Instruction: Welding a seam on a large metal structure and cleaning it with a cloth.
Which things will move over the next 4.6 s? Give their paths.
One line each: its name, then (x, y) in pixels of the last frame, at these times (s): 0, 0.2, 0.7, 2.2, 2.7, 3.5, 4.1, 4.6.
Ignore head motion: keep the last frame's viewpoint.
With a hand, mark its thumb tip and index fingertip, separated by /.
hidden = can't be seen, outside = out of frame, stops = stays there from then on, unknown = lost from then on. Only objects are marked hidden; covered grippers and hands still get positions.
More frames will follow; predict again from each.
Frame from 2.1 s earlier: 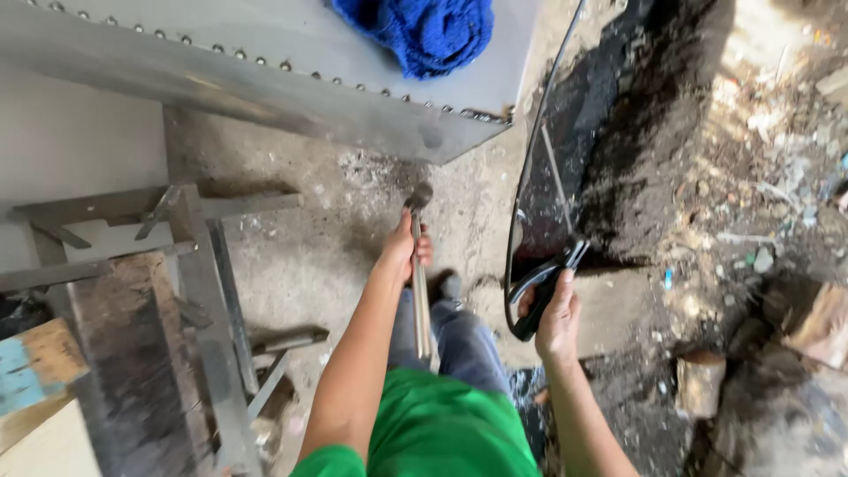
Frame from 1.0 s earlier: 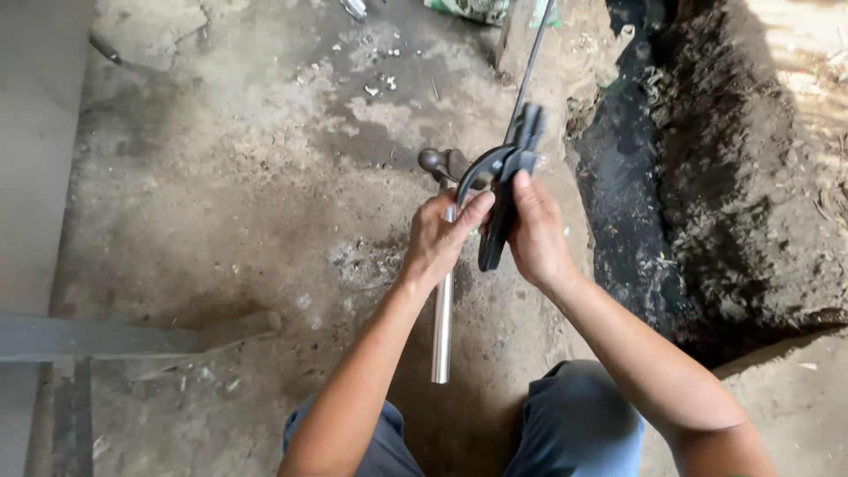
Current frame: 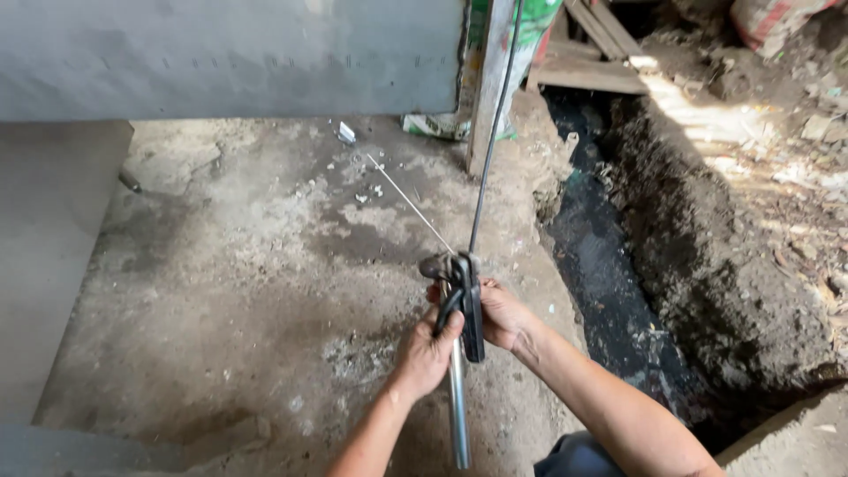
ball-peen hammer with steel handle: (453, 347) (491, 246) (588, 180) (615, 206) (625, 196) (609, 183) (613, 250) (580, 221)
black electrode holder with welding rod: (464, 305) (464, 303) (440, 288) stops
left hand: (458, 316)/(468, 313) (459, 313)/(472, 326) (440, 301)/(457, 331) (440, 310)/(466, 311) (442, 311)/(466, 309) (441, 319)/(462, 308) (441, 318)/(458, 336) (446, 319)/(464, 335)
right hand: (461, 282)/(447, 286) (515, 213)/(486, 213) (586, 196)/(591, 161) (504, 226)/(510, 176) (525, 228)/(524, 175) (523, 227)/(518, 174) (620, 266)/(574, 235) (545, 237)/(531, 228)

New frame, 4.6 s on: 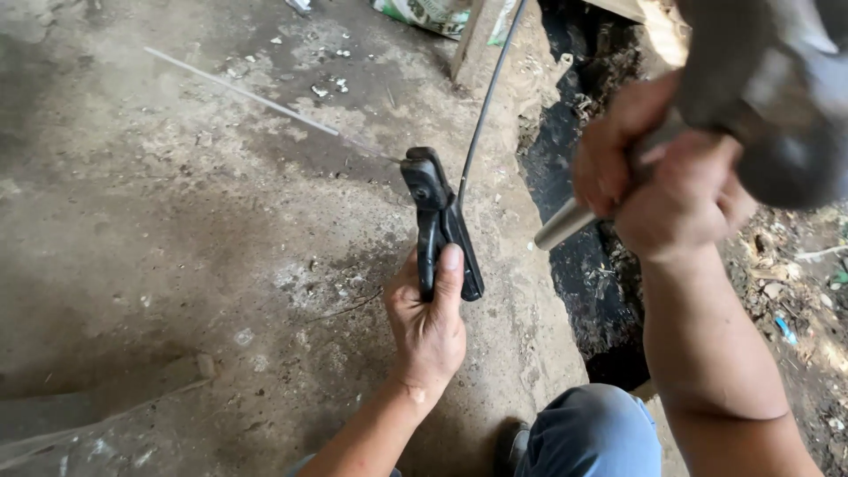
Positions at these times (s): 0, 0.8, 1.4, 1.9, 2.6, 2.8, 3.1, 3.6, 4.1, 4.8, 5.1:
ball-peen hammer with steel handle: (689, 133) (480, 341) (577, 321) stops
black electrode holder with welding rod: (439, 223) (462, 269) (678, 233) (724, 127) (670, 161) (741, 146) (637, 232) (553, 262) (564, 258) (538, 256) (517, 252)
blue cloth: hidden hidden hidden hidden hidden hidden (523, 167) (524, 251) outside outside outside
left hand: (450, 256)/(464, 274) (484, 294)/(476, 298) (636, 319)/(600, 264) (513, 287)/(491, 299) outside outside (544, 163)/(548, 147) (562, 273)/(558, 242) outside outside outside
right hand: (694, 145)/(612, 139) (451, 315)/(456, 303) (632, 247)/(632, 208) (701, 129)/(698, 137) (637, 165)/(640, 163) (698, 143)/(691, 144) (603, 235)/(602, 212) (527, 257)/(543, 255) (537, 256)/(546, 254) (514, 253)/(529, 249) (498, 254)/(515, 246)

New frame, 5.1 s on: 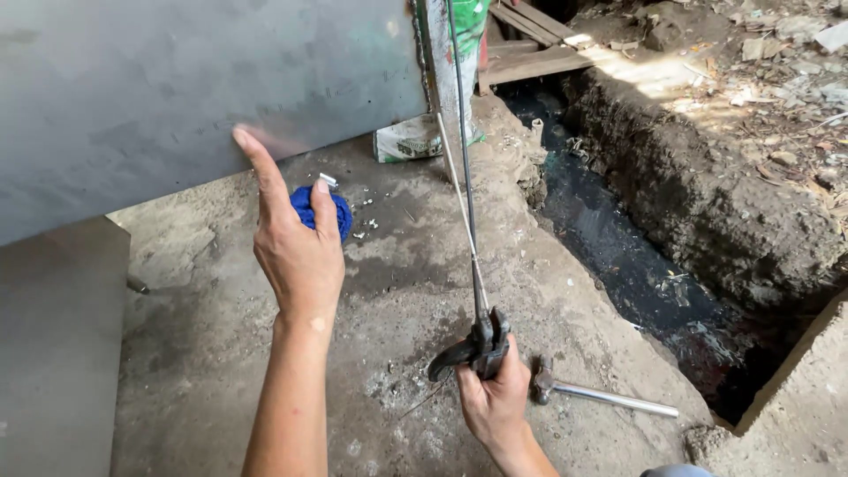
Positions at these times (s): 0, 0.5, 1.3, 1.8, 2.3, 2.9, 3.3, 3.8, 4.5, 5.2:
black electrode holder with welding rod: (480, 347) (487, 355) (483, 341) (481, 336) (478, 334) (482, 331) stops
blue cloth: (321, 215) (358, 267) (429, 404) (423, 398) stops
left hand: (322, 180)/(233, 131) (355, 233)/(356, 209) (449, 371)/(444, 354) (440, 365)/(430, 347) (443, 365)/(433, 349) stops
right hand: (463, 356)/(475, 343) (467, 361)/(475, 346) (464, 345)/(474, 337) (452, 336)/(467, 335) (455, 338)/(466, 328) (458, 341)/(466, 329) (458, 340)/(466, 328) (456, 338)/(469, 334) stops

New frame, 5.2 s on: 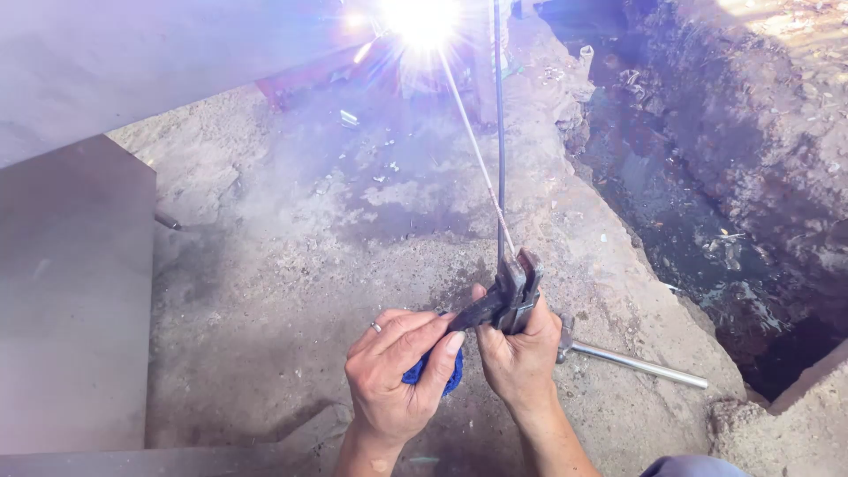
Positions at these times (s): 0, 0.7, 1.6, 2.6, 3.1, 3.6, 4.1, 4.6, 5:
black electrode holder with welding rod: (506, 295) (505, 298) (499, 301) (488, 291) stops
blue cloth: (433, 366) (431, 367) (426, 365) (419, 354) stops
left hand: (455, 333)/(447, 318) (454, 334)/(445, 318) (449, 333)/(437, 315) (441, 325)/(430, 304) (436, 321)/(428, 302) stops
right hand: (480, 306)/(493, 300) (474, 299)/(489, 303) (471, 300)/(487, 301) (454, 278)/(464, 290) stops

